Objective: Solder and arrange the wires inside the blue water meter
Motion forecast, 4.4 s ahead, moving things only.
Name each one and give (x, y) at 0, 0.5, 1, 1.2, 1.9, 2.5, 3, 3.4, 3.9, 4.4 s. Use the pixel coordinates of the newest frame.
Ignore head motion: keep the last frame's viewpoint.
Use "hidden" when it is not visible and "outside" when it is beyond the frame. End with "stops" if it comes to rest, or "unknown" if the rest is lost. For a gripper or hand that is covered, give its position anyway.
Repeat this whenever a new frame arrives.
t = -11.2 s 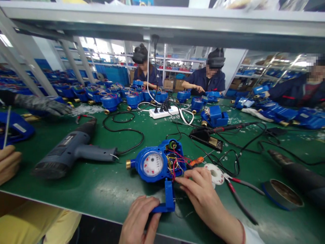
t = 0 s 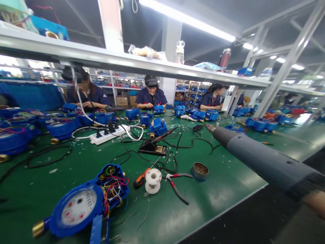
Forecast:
blue meter cover with display board: hidden hidden (105, 239) (104, 240) (104, 241) (105, 240) (105, 241) (106, 240) (103, 243) outside
gray heat gun: hidden (225, 169) (211, 157) stops

